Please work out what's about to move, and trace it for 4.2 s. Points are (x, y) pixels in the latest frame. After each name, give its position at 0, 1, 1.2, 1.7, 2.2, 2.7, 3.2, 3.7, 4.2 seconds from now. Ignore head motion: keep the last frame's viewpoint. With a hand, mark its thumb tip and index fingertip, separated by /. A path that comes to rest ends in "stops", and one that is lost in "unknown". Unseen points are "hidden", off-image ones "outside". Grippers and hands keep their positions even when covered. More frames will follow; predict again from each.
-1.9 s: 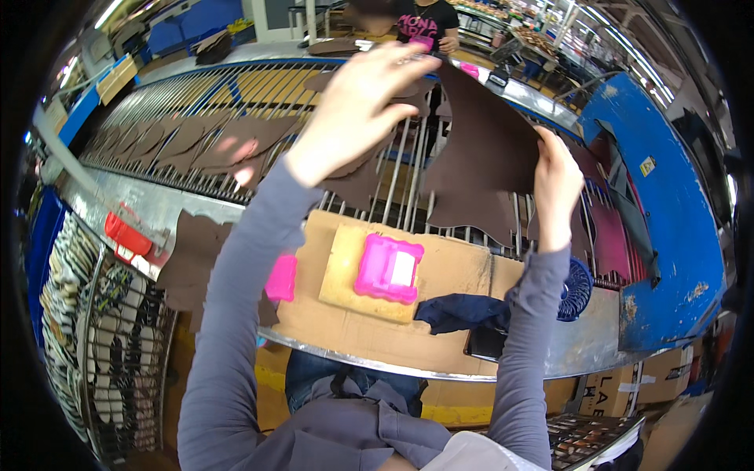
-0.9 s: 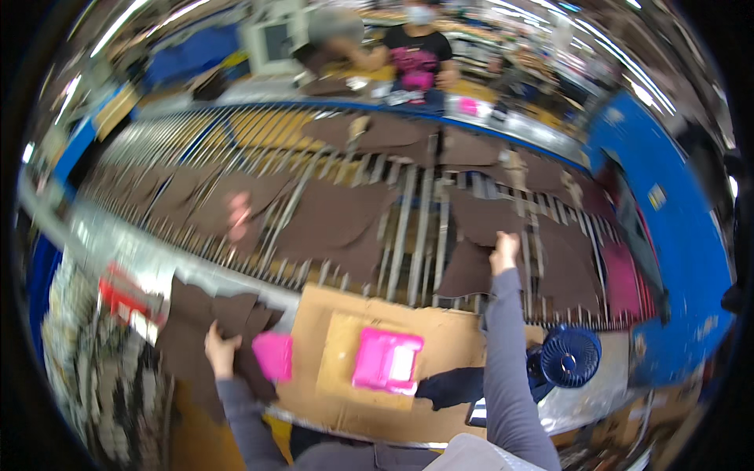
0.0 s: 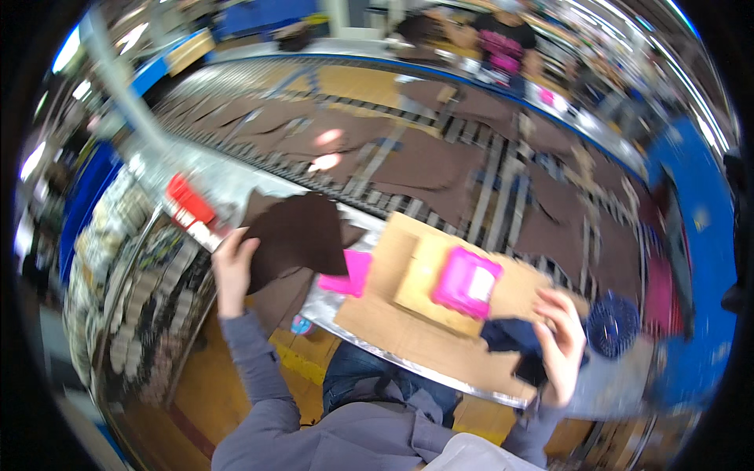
brown scalloped leather piece: (295, 238) (489, 231) (468, 222) (456, 237) (509, 281) (556, 314) (603, 315) (572, 213) (554, 221)
left hand: (253, 241)/(247, 228) (368, 227)/(370, 214) (359, 227)/(361, 215) (374, 230)/(375, 220) (445, 256)/(451, 244) (498, 282)/(505, 273) (555, 277)/(566, 259) (373, 225)/(378, 216) (365, 255)/(367, 248)
right hand: (535, 329)/(536, 312) (504, 279)/(495, 256) (492, 274)/(480, 254) (500, 289)/(485, 269) (527, 319)/(518, 306) (558, 350)/(555, 337) (608, 347)/(617, 328) (568, 235)/(579, 223) (551, 236)/(565, 234)

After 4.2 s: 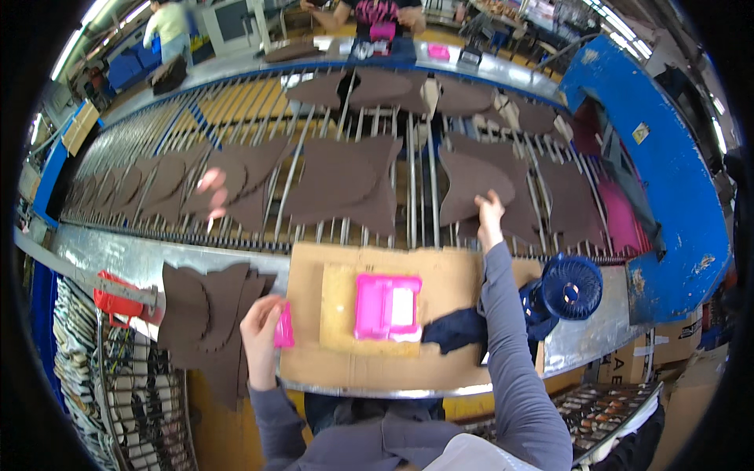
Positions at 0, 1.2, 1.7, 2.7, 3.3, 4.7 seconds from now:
brown scalloped leather piece: (475, 183) (487, 201) stops
left hand: (278, 308)/(278, 298) (365, 330)/(358, 317) (365, 328)/(359, 314) (365, 331)/(359, 316) (217, 316)/(194, 294) (178, 330)/(171, 319)
right hand: (476, 198)/(491, 190) (426, 289)/(418, 272) (429, 286)/(420, 271) (425, 288)/(421, 272) (494, 302)/(492, 286) (435, 181)/(432, 174)

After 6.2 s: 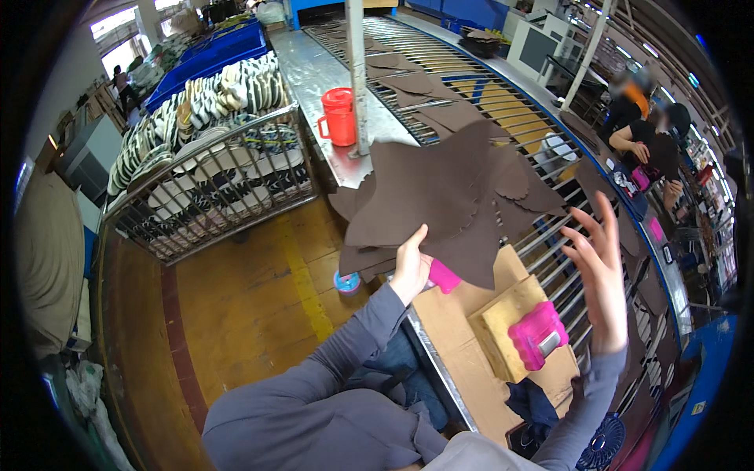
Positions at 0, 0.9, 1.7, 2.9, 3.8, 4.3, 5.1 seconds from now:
brown scalloped leather piece: hidden (399, 227) (573, 276) (560, 310) (582, 396) (635, 289) (599, 309)
left hand: (425, 225)/(427, 218) (371, 195)/(376, 189) (523, 239)/(529, 233) (539, 268)/(551, 266) (586, 368)/(596, 370) (611, 285)/(615, 282) (585, 313)/(586, 319)
right hand: (580, 236)/(597, 194) (532, 408)/(547, 384) (582, 342)/(580, 326) (555, 364)/(557, 350) (574, 446)/(583, 440) (621, 404)/(634, 394) (541, 436)/(551, 428)

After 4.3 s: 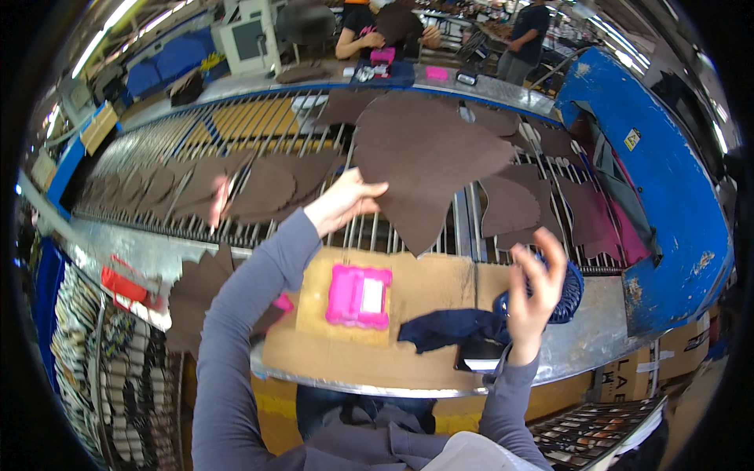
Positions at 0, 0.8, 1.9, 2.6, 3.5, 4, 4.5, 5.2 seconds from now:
brown scalloped leather piece: (422, 159) (435, 191) (455, 195) stops
brown scalloped leather piece: (200, 294) (200, 294) (219, 300) (169, 326) (291, 257) (301, 270) (380, 285) (490, 284)
left hand: (389, 186)/(396, 175) (426, 206)/(434, 208) (212, 319)/(192, 324) (187, 339)/(127, 314) (228, 276)/(228, 267) (243, 275)/(245, 265) (312, 275)/(317, 264) (427, 267)/(427, 257)
right hand: (517, 267)/(517, 250) (489, 340)/(489, 327) (458, 340)/(451, 329) (310, 344)/(265, 328) (373, 283)/(339, 273) (388, 288)/(355, 279) (441, 308)/(422, 298) (543, 316)/(537, 307)

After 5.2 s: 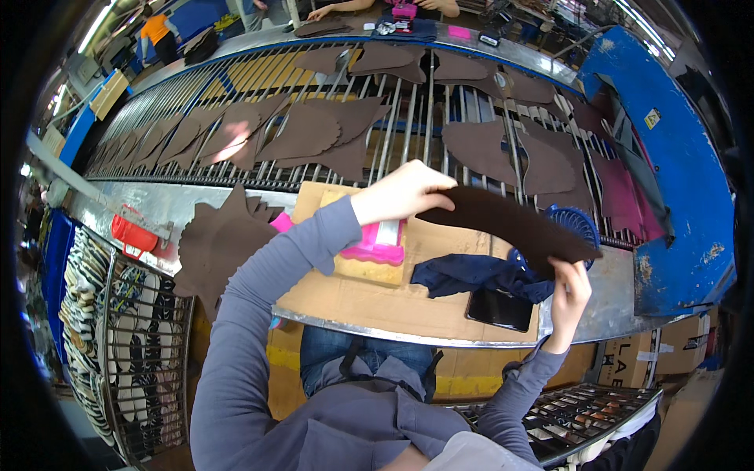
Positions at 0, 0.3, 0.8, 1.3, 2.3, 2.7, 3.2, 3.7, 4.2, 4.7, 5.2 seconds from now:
brown scalloped leather piece: (509, 226) (479, 123) (466, 168) (477, 167) (477, 167) (477, 167) (477, 167) (477, 167) (477, 167) hidden hidden
brown scalloped leather piece: (222, 241) (222, 241) (222, 241) (236, 254) (243, 184) (313, 174) (330, 180) (429, 233) (492, 246) (480, 133) (474, 111)
brown scalloped leather piece: hidden hidden hidden hidden hidden (167, 273) (167, 273) (167, 273) (167, 273) (167, 273) (231, 238)
left hand: (446, 204)/(446, 193) (433, 140)/(437, 128) (429, 168)/(426, 160) (232, 249)/(216, 236) (201, 234)/(193, 207) (250, 196)/(251, 183) (265, 198)/(267, 186) (363, 209)/(378, 201) (436, 213)/(454, 207) (420, 88)/(445, 72) (212, 222)/(206, 214)
right hand: (559, 269)/(554, 258) (529, 178)/(523, 164) (505, 185)/(503, 181) (506, 244)/(505, 230) (386, 238)/(370, 221) (398, 219)/(386, 208) (408, 226)/(398, 217) (463, 263)/(461, 259) (546, 289)/(545, 283) (530, 128)/(522, 100) (491, 134)/(494, 124)

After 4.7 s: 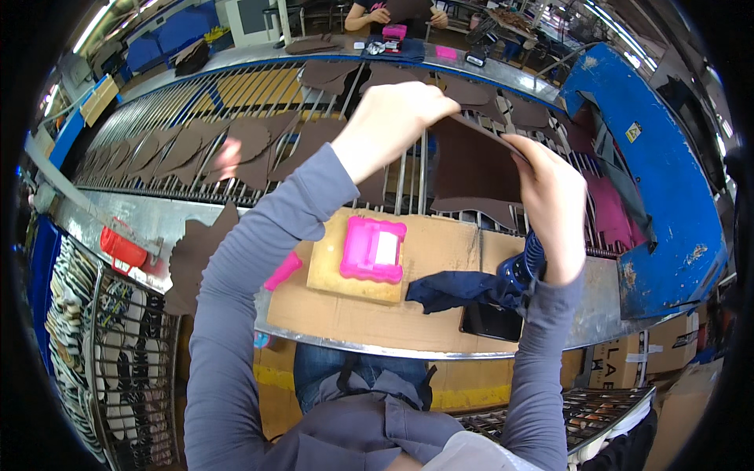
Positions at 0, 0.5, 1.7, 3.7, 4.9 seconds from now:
brown scalloped leather piece: (481, 159) (463, 132) (435, 181) (435, 181) hidden
brown scalloped leather piece: (200, 253) (223, 260) (208, 203) (412, 243) (506, 225)
left hand: (423, 114)/(447, 99) (204, 238)/(198, 230) (143, 228)/(128, 217) (354, 222)/(364, 213) (452, 196)/(462, 178)
right hand: (524, 153)/(518, 127) (478, 153)/(481, 144) (387, 250)/(364, 229) (453, 269)/(449, 259) (549, 266)/(549, 257)

